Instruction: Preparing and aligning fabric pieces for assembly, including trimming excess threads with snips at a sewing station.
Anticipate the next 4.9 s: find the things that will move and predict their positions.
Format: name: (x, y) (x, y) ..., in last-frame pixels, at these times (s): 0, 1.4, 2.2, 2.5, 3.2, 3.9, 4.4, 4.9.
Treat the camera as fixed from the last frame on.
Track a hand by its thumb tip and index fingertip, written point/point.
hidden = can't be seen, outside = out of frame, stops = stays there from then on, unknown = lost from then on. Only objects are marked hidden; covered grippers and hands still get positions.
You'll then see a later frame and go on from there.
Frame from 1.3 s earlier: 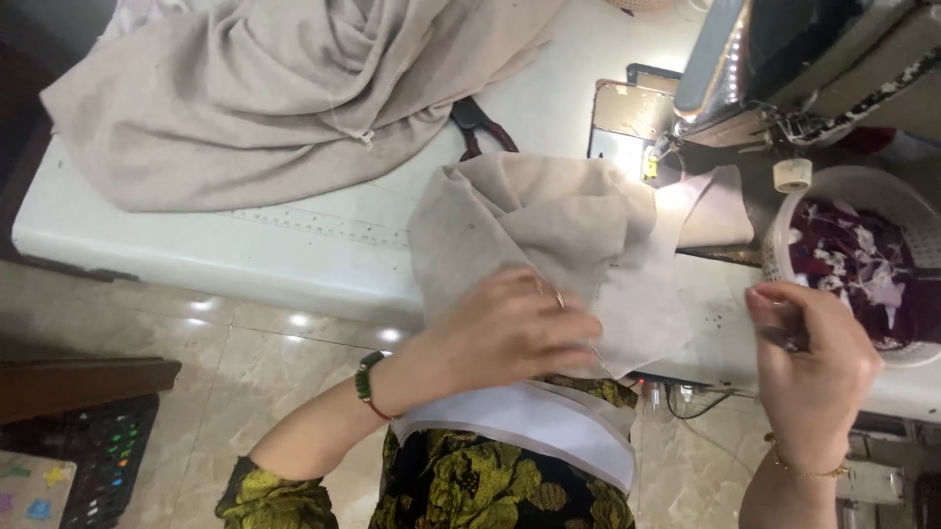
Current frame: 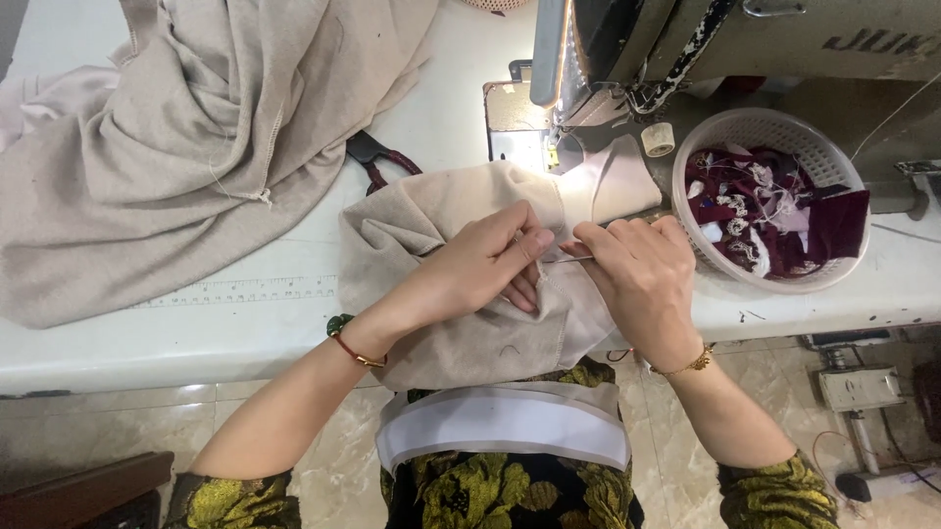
small metal thread snips: (573, 254) (652, 338) (630, 323) (616, 326) (581, 344) (663, 314) (694, 361) (718, 397)
smaller grey lined fabric piece: (493, 272) (486, 274) (403, 267) (444, 278) (425, 288) (395, 341) (371, 453) (441, 497)
left hand: (549, 238)/(545, 259) (687, 247)/(706, 204) (158, 170)/(128, 161) (284, 230)/(264, 211) (363, 296)/(345, 277) (245, 366)/(239, 381) (157, 515)/(156, 501) (303, 419)/(306, 405)
right hand: (572, 242)/(575, 236) (627, 321)/(634, 290) (616, 324)/(606, 289) (600, 323)/(591, 293) (580, 351)/(562, 302) (654, 282)/(665, 283) (757, 300)/(709, 287) (691, 390)/(682, 383)

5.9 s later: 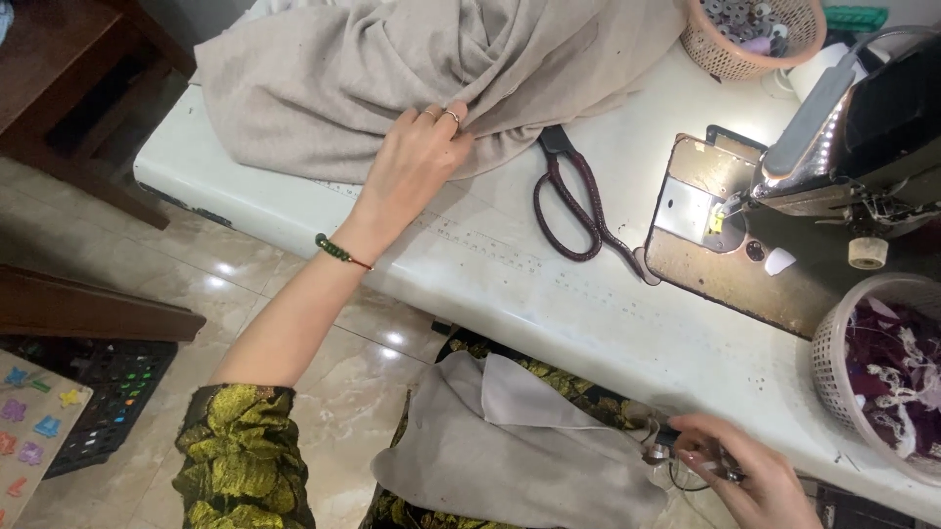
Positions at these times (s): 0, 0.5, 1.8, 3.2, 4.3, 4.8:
small metal thread snips: (713, 457) (705, 424) (523, 298) outside (742, 382) (733, 381)
larger grey lined fabric piece: (463, 66) (480, 96) (475, 126) (510, 115) (573, 123) (535, 162)
left hand: (431, 128)/(441, 167) (501, 259)/(511, 254) (513, 326)/(522, 321) (609, 349)/(587, 340) (593, 38)/(582, 27) (530, 300)/(523, 278)
right hand: (689, 460)/(677, 429) (677, 454)/(669, 401) (526, 298)/(527, 290) (896, 370)/(900, 340) (708, 375)/(698, 342) (698, 371)/(694, 339)

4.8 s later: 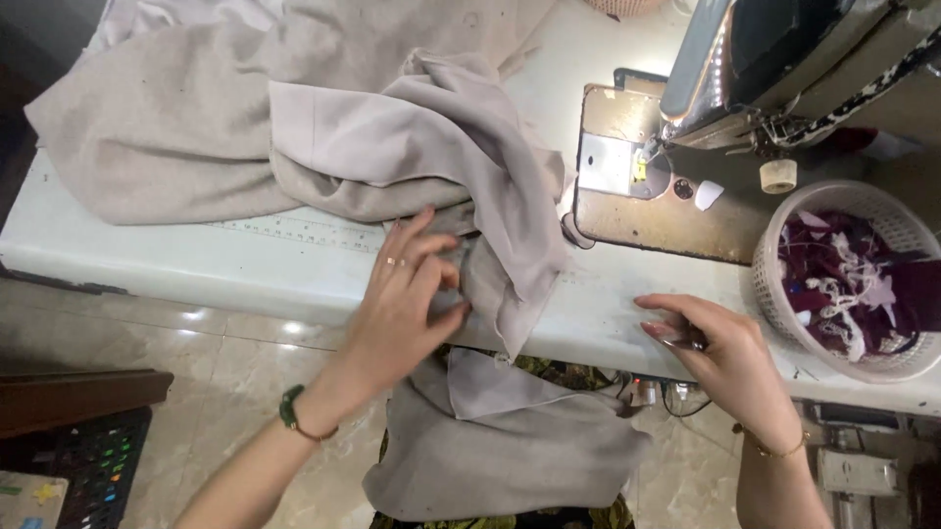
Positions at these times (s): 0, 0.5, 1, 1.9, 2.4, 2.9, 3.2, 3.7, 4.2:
small metal thread snips: (682, 338) (620, 354) (527, 361) (521, 363) (510, 364) (510, 361) (583, 390) (906, 358) (912, 327)
larger grey lined fabric piece: (434, 162) (431, 168) (433, 157) (435, 159) (435, 159) (436, 155) (439, 154) (439, 154) (448, 146)
left hand: (465, 305)/(451, 286) (509, 369)/(482, 349) (497, 368)/(489, 373) (492, 364)/(493, 379) (496, 369)/(499, 377) (505, 377)/(501, 387) (541, 392)/(543, 391) (610, 310)/(638, 293) (513, 250)/(540, 280)
right hand: (648, 335)/(638, 303) (592, 371)/(588, 323) (536, 366)/(534, 346) (525, 355)/(541, 365) (528, 351)/(535, 370) (521, 362)/(531, 366) (558, 408)/(562, 352) (867, 295)/(873, 297) (878, 279)/(886, 302)

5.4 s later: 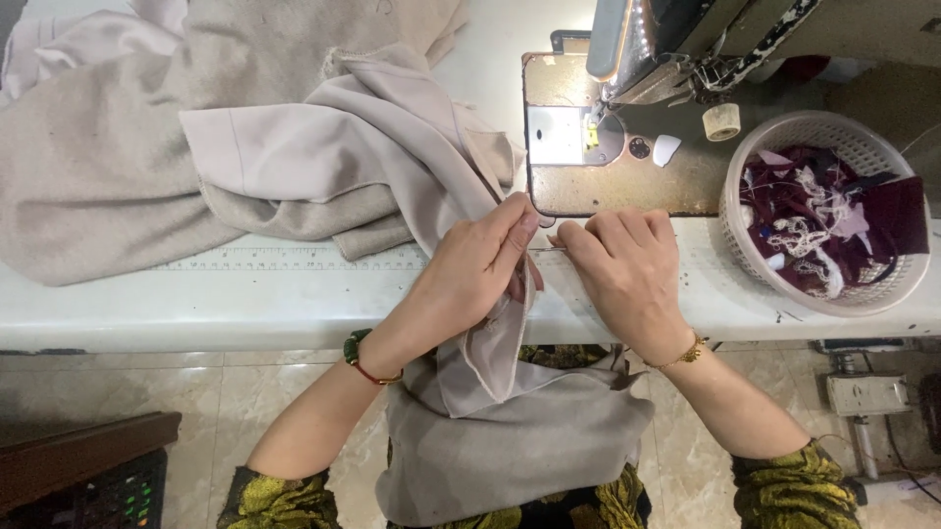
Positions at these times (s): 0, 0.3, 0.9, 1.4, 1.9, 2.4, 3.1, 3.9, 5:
small metal thread snips: (548, 247) (543, 254) (642, 384) (643, 354) (514, 337) (615, 325) (544, 269) (615, 365) (590, 353)
larger grey lined fabric piece: (390, 169) (390, 170) (411, 152) (411, 152) (371, 162) (366, 174) (385, 181) (412, 163) (394, 174)
left hand: (529, 219)/(534, 248) (545, 221)/(551, 256) (820, 228)/(786, 236) (652, 232)/(676, 210) (500, 263)/(502, 234) (557, 287)/(555, 281) (529, 250)/(530, 262) (842, 220)/(875, 185) (338, 70)/(336, 73)
right hand: (567, 226)/(565, 234) (553, 234)/(556, 240) (612, 359)/(615, 343) (616, 329)/(614, 311) (505, 308)/(493, 305) (588, 281)/(592, 281) (554, 254)/(552, 253) (605, 354)/(612, 345) (583, 326)/(563, 315)

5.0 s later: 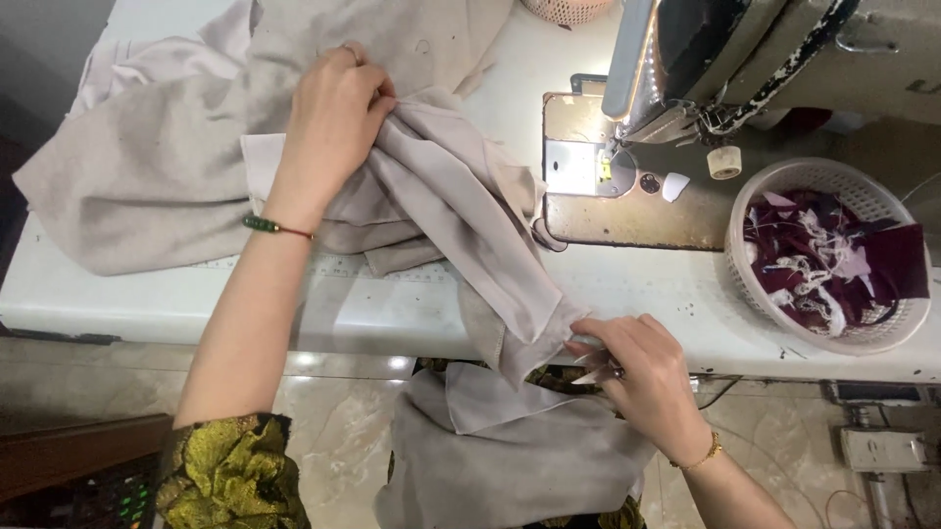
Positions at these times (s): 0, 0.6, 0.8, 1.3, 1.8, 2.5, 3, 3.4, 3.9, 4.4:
small metal thread snips: (598, 370) (585, 254) (601, 292) (491, 306) (447, 297) (471, 310) (575, 395) (594, 405) (590, 403) (635, 343)
larger grey lined fabric piece: (426, 191) (456, 158) (431, 177) (418, 183) (410, 175) (424, 183) (437, 185) (437, 185) (437, 180) (465, 187)
left hand: (383, 98)/(382, 100) (434, 79)/(448, 89) (436, 233)/(458, 233) (443, 315)/(448, 308) (441, 320)/(449, 315) (467, 346)/(467, 334) (759, 285)/(773, 270) (735, 269)/(774, 257) (577, 258)/(560, 246) (592, 273)/(591, 278)
right hand: (593, 344)/(575, 331) (590, 259)/(579, 203) (585, 302)/(581, 245) (491, 312)/(496, 290) (450, 298)/(468, 298) (469, 313)/(497, 319) (568, 404)/(588, 392) (579, 413)/(593, 393) (576, 412)/(587, 394) (617, 349)/(627, 326)

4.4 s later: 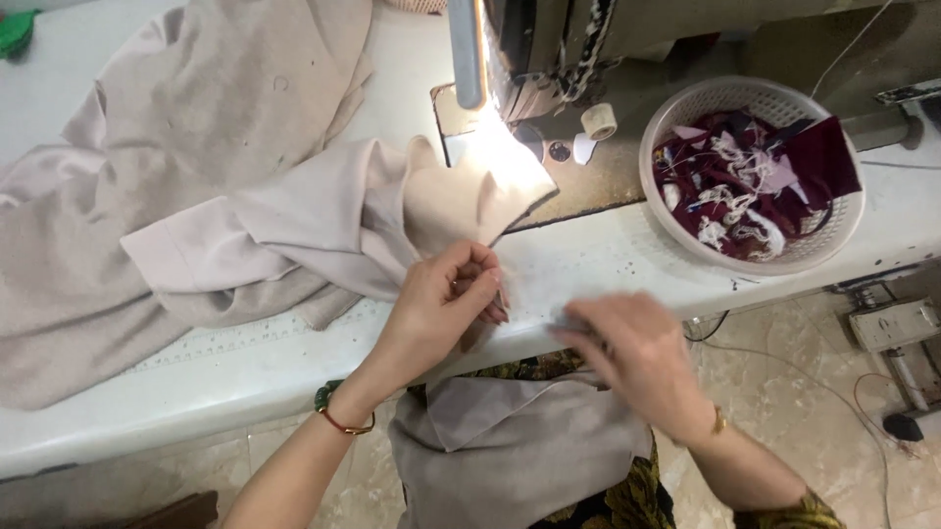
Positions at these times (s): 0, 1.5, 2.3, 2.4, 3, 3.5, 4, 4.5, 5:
small metal thread snips: (573, 326) (587, 347) (500, 382) (506, 375) (545, 343) (565, 337) (462, 327) (551, 294) (592, 304)
larger grey lined fabric piece: (346, 228) (347, 236) (341, 271) (351, 260) (206, 235) (224, 238) (263, 241) (290, 231) (315, 258)
left hand: (498, 278)/(500, 281) (662, 183)/(705, 134) (364, 331)/(357, 350) (274, 280)/(205, 242) outside/(9, 139) (323, 318)/(324, 338) (282, 306)/(287, 320) (249, 269)/(217, 258) (500, 281)/(498, 293)
right hand: (558, 337)/(561, 312) (572, 356)/(584, 334) (478, 384)/(460, 339) (485, 376)/(472, 333) (569, 357)/(508, 318) (558, 341)/(528, 310) (443, 322)/(433, 296) (517, 276)/(516, 270) (551, 289)/(550, 289)

